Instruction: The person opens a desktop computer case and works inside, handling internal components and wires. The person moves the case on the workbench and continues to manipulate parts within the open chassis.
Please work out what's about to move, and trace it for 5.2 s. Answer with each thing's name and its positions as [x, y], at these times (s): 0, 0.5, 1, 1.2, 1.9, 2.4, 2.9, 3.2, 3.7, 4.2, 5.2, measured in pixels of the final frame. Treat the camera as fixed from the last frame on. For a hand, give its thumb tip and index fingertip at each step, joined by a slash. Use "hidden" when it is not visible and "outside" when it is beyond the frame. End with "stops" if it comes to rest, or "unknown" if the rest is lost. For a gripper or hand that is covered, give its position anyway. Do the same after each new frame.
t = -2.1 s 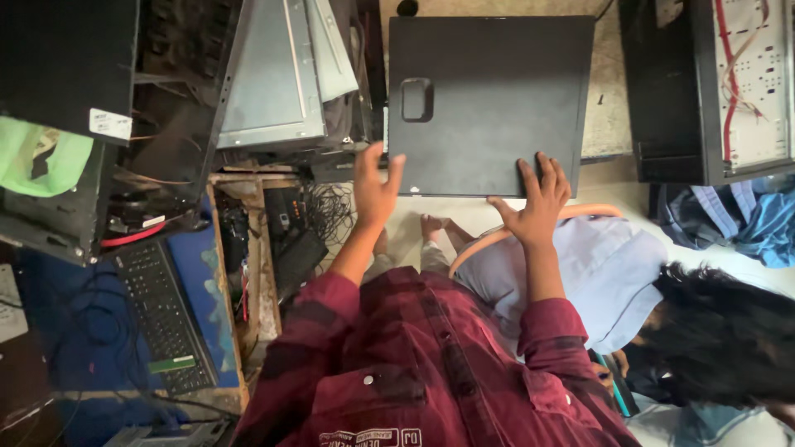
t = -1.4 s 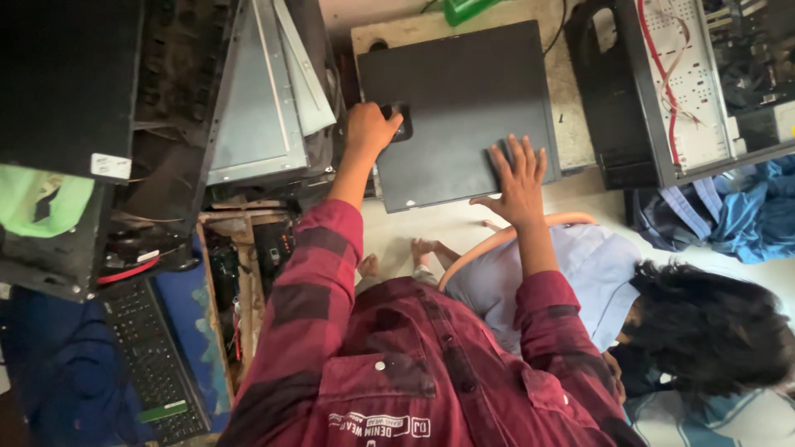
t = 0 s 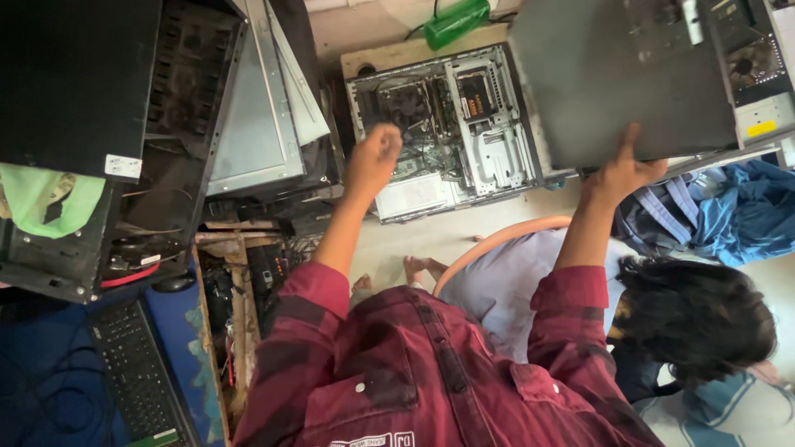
green RAM stick: [437, 109] [437, 109] [437, 109] [437, 109] [437, 109] [437, 109] [437, 109] [437, 109] [446, 107] [447, 110] [336, 225]
left hand: [400, 139]/[397, 134] [433, 205]/[426, 179] [444, 204]/[439, 175] [441, 196]/[431, 169] [444, 193]/[432, 173] [436, 144]/[432, 118] [442, 114]/[433, 78] [441, 115]/[432, 84] [442, 114]/[429, 80] [416, 185]/[409, 167] [261, 362]/[236, 358]
right hand: [630, 124]/[649, 120] [627, 120]/[674, 127] [450, 169]/[454, 147] [435, 157]/[443, 125] [433, 157]/[450, 127] [438, 153]/[452, 128] [441, 159]/[443, 134] [440, 159]/[442, 137] [440, 156]/[443, 135] [444, 142]/[459, 116] [346, 232]/[347, 225]

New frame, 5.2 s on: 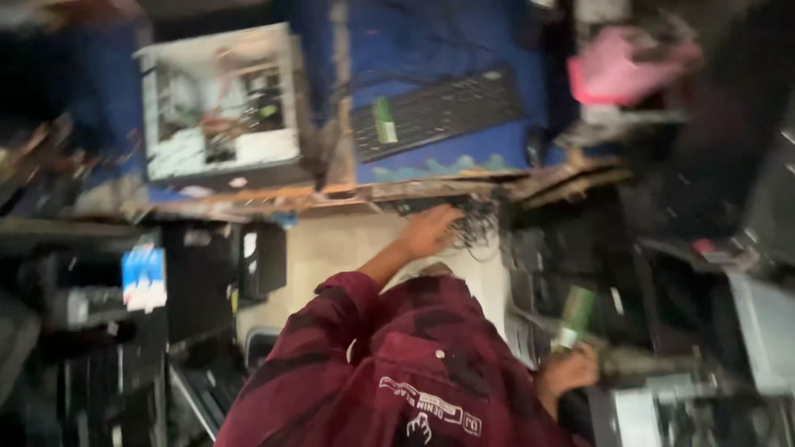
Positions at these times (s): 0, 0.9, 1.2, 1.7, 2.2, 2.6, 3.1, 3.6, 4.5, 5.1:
green RAM stick: [574, 319] [306, 141] [277, 116] [257, 109] [262, 118] [259, 118] [246, 116] [247, 115] [243, 118] [259, 124]
left hand: [452, 233]/[462, 212] [299, 170]/[300, 168] [195, 113]/[183, 100] [189, 114]/[178, 103] [181, 112]/[175, 105] [178, 111]/[172, 103] stops
right hand: [574, 336]/[578, 335] [313, 151]/[314, 155] [279, 124]/[301, 87] [261, 118]/[257, 82] [267, 126]/[262, 95] [265, 129]/[258, 96] [250, 108]/[243, 94] [250, 109]/[244, 94] [244, 119]/[243, 104] [276, 147]/[265, 116]

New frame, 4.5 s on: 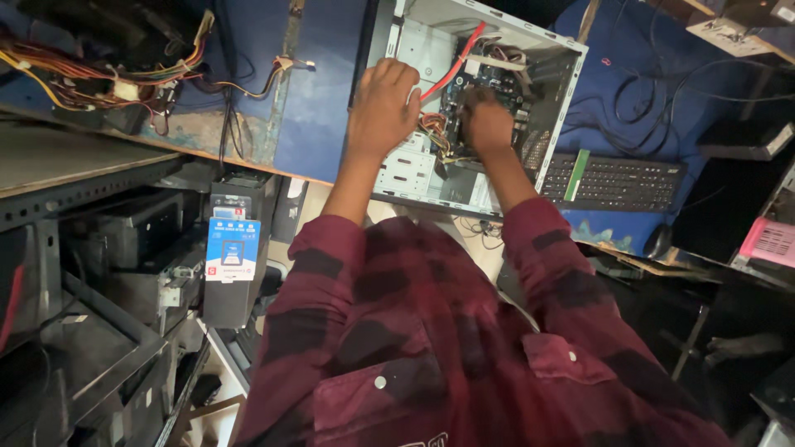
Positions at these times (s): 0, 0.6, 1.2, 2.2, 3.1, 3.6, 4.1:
left hand: [417, 94]/[415, 83] [420, 95]/[417, 86] [420, 101]/[420, 87] [427, 110]/[422, 101] [431, 115]/[428, 107] [428, 119]/[423, 112] [414, 109]/[406, 87]
right hand: [450, 109]/[459, 89] [460, 151]/[461, 104] [458, 146]/[462, 101] [459, 102]/[474, 102] [461, 154]/[471, 135] [468, 149]/[474, 129] [539, 221]/[543, 214]

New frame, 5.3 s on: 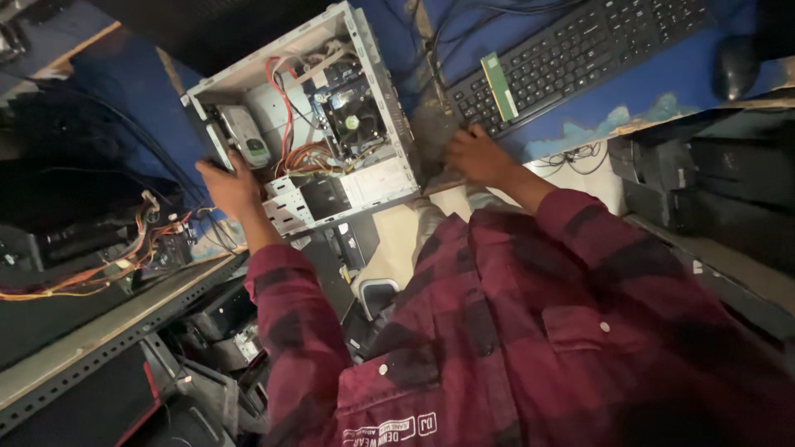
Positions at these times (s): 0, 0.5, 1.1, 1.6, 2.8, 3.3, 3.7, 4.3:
left hand: [230, 137]/[197, 148] [230, 142]/[203, 152] [232, 147]/[208, 153] [236, 140]/[216, 146] [249, 162]/[247, 139] [253, 164]/[214, 143] [289, 166]/[274, 143] [289, 170]/[285, 159]
right hand: [451, 170]/[443, 163] [437, 169]/[437, 159] [435, 165]/[427, 160] [443, 160]/[434, 149] [407, 126]/[430, 116] [409, 122]/[434, 110] [412, 123]/[431, 103] [410, 128]/[426, 117]

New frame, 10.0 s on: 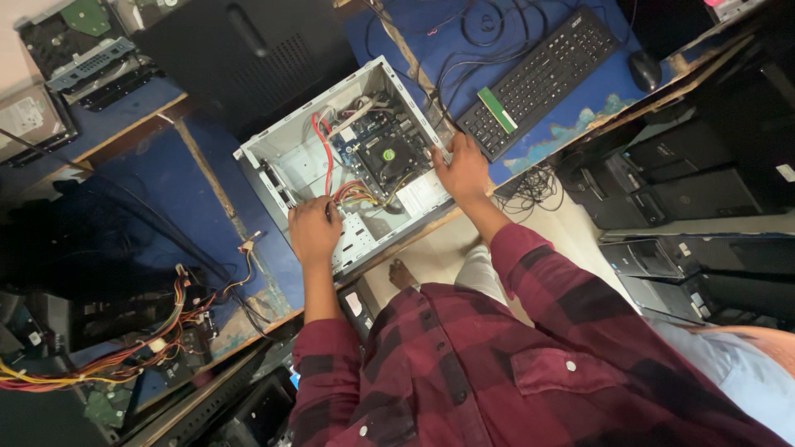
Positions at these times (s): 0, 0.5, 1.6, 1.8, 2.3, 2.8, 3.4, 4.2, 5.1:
left hand: [332, 205]/[331, 205] [333, 206]/[332, 206] [332, 205]/[331, 203] [332, 205]/[332, 204] [331, 205]/[329, 203] [331, 205]/[330, 204] [331, 204]/[329, 202] [330, 205]/[328, 203] [273, 205]/[267, 192]

